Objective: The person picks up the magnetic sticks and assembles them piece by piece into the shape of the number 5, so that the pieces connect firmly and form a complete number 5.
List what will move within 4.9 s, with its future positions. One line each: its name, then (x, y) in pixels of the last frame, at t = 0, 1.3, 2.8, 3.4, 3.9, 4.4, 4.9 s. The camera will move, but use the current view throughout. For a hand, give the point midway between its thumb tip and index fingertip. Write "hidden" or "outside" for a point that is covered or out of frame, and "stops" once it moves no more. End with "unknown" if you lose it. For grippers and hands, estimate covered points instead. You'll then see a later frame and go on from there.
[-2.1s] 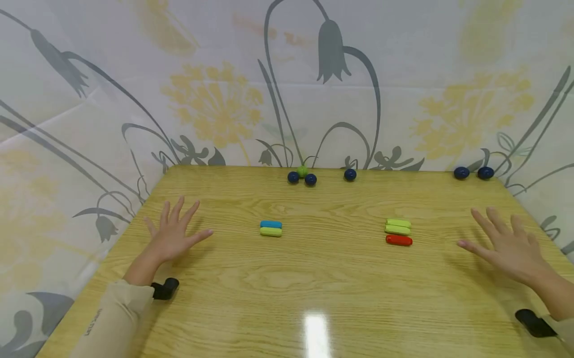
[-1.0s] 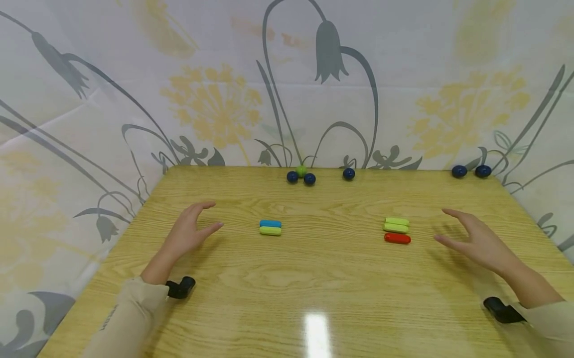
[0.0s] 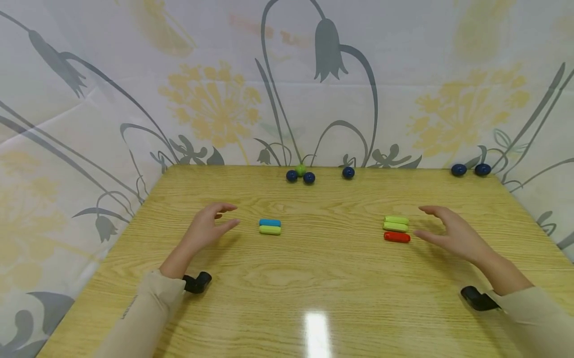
light blue magnetic stick: (270, 223) (270, 223) (278, 218) (303, 228) (315, 242) stops
left hand: (241, 214) (266, 218) (281, 217) (304, 228) (318, 241) stops
right hand: (418, 219) (396, 217) (379, 208) (373, 204) (368, 200) (362, 195) (358, 188)

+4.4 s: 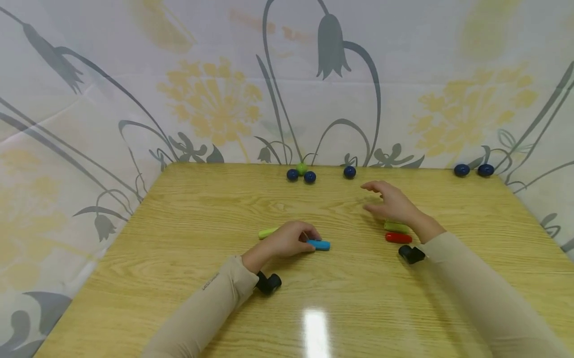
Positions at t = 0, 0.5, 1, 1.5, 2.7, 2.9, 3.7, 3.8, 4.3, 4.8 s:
dark blue magnetic ball: (350, 172) (350, 172) (350, 172) (350, 172) (337, 193) (338, 198) (337, 221) (337, 224) (339, 234) (341, 238)
right hand: (364, 195) (360, 188) (356, 180) (355, 175) (336, 193) (336, 199) (335, 222) (336, 225) (338, 235) (339, 238)

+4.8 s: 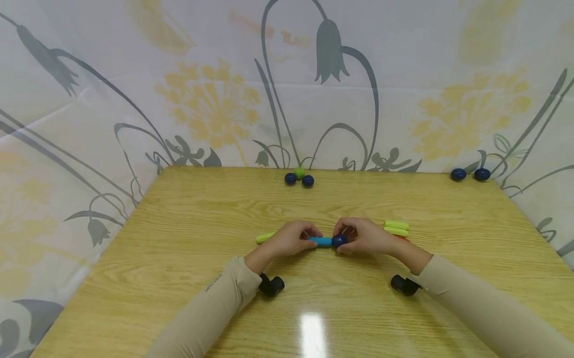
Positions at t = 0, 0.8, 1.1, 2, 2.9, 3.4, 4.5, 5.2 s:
left hand: (322, 240) (322, 240) (322, 240) (322, 240) (322, 239) (318, 232) (297, 189) (294, 175)
right hand: (337, 242) (344, 241) (348, 239) (356, 238) (345, 241) stops

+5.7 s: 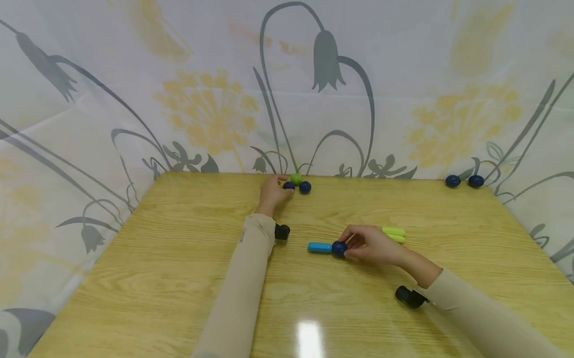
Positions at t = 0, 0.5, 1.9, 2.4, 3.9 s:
dark blue magnetic ball: (289, 187) (292, 192) (299, 228) (303, 245) (302, 245)
left hand: (294, 184) (296, 191) (302, 228) (305, 244) (277, 239)

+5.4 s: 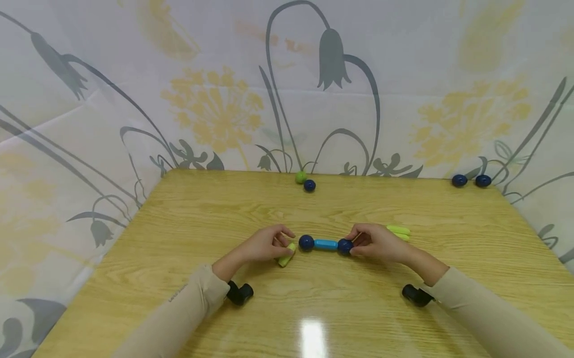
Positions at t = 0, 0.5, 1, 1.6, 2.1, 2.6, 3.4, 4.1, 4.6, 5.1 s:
yellow-green magnetic stick: (287, 255) (299, 263) (305, 263) stops
left hand: (296, 244) (307, 244) stops
right hand: (350, 246) (349, 247) (349, 246) (359, 235) (375, 223) (390, 214) (410, 199) (433, 188) (455, 181) unknown

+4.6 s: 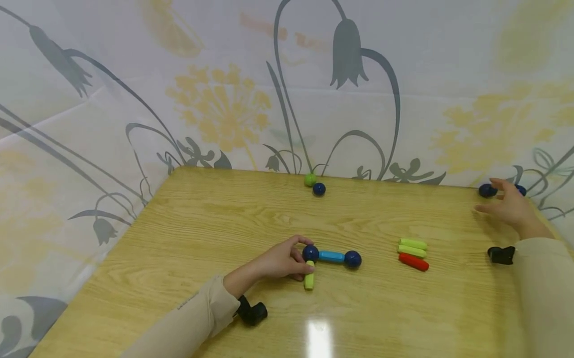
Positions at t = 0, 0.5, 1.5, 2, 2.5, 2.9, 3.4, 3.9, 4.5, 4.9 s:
dark blue magnetic ball: (488, 190) (481, 201) (464, 230) (447, 243) (427, 256) (411, 264) (384, 278) (359, 293) (337, 305) (323, 307)

